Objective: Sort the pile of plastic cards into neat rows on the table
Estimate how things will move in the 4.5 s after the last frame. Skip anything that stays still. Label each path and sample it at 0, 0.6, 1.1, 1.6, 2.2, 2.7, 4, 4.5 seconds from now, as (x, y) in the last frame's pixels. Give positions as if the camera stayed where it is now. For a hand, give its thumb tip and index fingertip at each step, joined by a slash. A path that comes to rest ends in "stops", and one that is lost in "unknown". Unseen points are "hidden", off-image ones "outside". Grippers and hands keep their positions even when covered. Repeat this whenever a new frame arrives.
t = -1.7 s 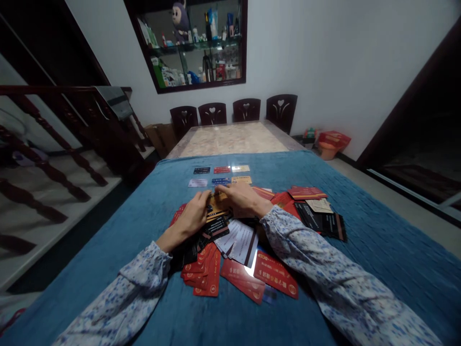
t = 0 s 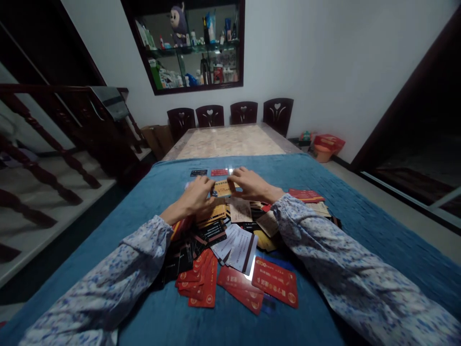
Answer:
gold plastic card: (222, 189) (236, 178) (240, 179) stops
left hand: (213, 197)/(215, 190) (228, 186)/(228, 182) (231, 187)/(230, 185) (230, 188)/(230, 186) (231, 188)/(230, 186) (232, 188)/(231, 187) stops
right hand: (233, 193)/(231, 187) (245, 184)/(245, 181) (247, 186)/(247, 183) (246, 187)/(246, 184) (246, 187)/(244, 184) (248, 186)/(244, 184) (247, 185)/(244, 182) (256, 181)/(251, 177)

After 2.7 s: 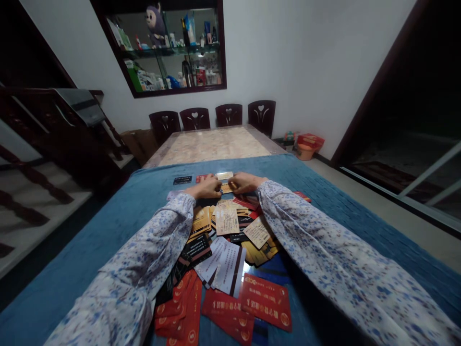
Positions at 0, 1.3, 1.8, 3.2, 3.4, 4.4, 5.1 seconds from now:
left hand: (219, 195)/(218, 194) (218, 194)/(220, 192) (218, 194)/(222, 193) (242, 208)/(240, 209) (242, 207)/(241, 209) (237, 197)/(246, 198) (233, 197)/(244, 198)
right hand: (235, 192)/(231, 189) (235, 191)/(231, 187) (243, 186)/(238, 182) (253, 209)/(255, 208) (253, 210)/(254, 208) (265, 197)/(258, 200) (269, 200)/(257, 198)

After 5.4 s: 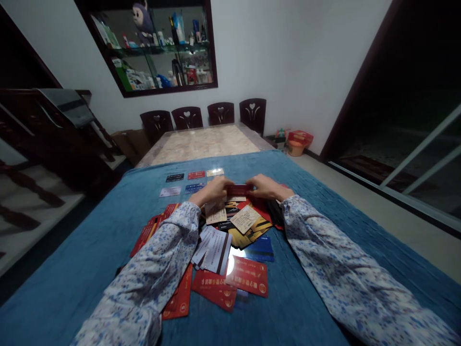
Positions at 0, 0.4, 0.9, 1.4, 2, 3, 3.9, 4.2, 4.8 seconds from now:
red plastic card: (238, 190) (238, 186) (236, 184) (235, 186) (235, 189) (233, 187) (219, 185) (208, 182) (196, 178)
left hand: (224, 193)/(234, 192) (228, 194)/(230, 194) (224, 187)/(232, 182) (228, 183)/(230, 185) (223, 192)/(230, 185) (223, 193)/(230, 187) (211, 195)/(214, 186) (200, 191)/(204, 183) (190, 185)/(194, 178)
right hand: (250, 192)/(248, 192) (246, 185)/(246, 186) (239, 182)/(236, 181) (240, 189)/(236, 188) (242, 186)/(238, 182) (241, 193)/(237, 181) (229, 192)/(229, 186) (217, 188)/(217, 183) (205, 182)/(205, 177)

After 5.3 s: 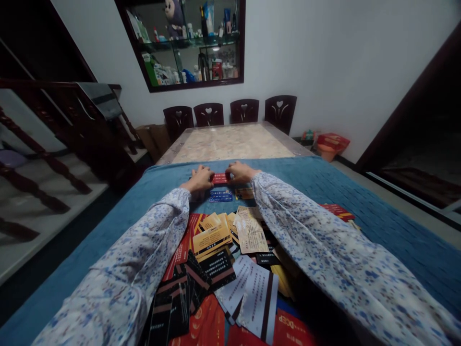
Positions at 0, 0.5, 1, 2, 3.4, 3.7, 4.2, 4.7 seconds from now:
left hand: (212, 186)/(215, 179) (213, 186)/(216, 181) (213, 186)/(213, 184) (208, 185)/(213, 184) (164, 239)/(172, 229) (151, 255)/(160, 244) (152, 253)/(165, 247) (165, 264)/(167, 252)
right hand: (229, 184)/(228, 178) (229, 184)/(228, 178) (229, 183)/(228, 180) (227, 183)/(227, 179) (182, 238)/(177, 232) (165, 279)/(158, 274) (146, 306)/(146, 294) (172, 260)/(177, 247)

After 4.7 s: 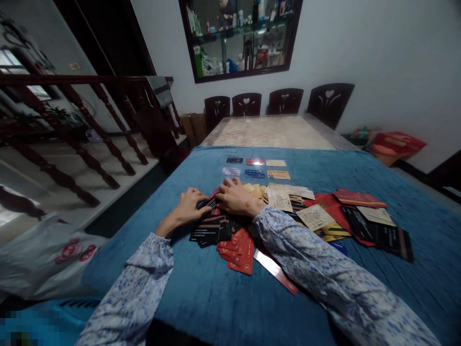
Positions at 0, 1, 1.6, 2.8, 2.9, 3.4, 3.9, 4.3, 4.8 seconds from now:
black plastic card: (213, 204) (219, 203) (215, 195) (209, 189) (208, 188) (213, 191) stops
left hand: (211, 208)/(211, 202) (216, 213)/(217, 207) (207, 200)/(215, 198) (211, 196)/(210, 193) (209, 195)/(208, 193) (204, 194)/(205, 184) (208, 201)/(211, 189) stops
right hand: (216, 206)/(218, 201) (230, 203)/(224, 201) (221, 191)/(224, 193) (218, 191)/(217, 190) (219, 190)/(217, 188) (221, 184)/(217, 185) (221, 189)/(217, 187) (224, 200)/(217, 186) (225, 200)/(221, 188)

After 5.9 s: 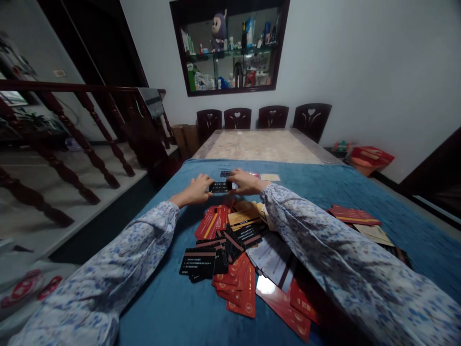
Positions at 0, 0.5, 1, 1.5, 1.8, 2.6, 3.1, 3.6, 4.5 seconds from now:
black plastic card: (220, 186) (225, 176) (226, 173) stops
left hand: (209, 194)/(217, 186) (214, 184)/(219, 177) (218, 179)/(223, 173) (220, 177)/(225, 174) (220, 178)/(225, 175) (221, 178)/(225, 174) (220, 178)/(223, 173) (216, 180)/(218, 176) (205, 207)/(209, 202)
right hand: (230, 194)/(229, 187) (230, 184)/(231, 179) (232, 179)/(234, 175) (234, 178)/(235, 173) (234, 179)/(235, 175) (234, 178)/(235, 175) (234, 178)/(234, 174) (232, 175)/(232, 176) (214, 209)/(213, 209)

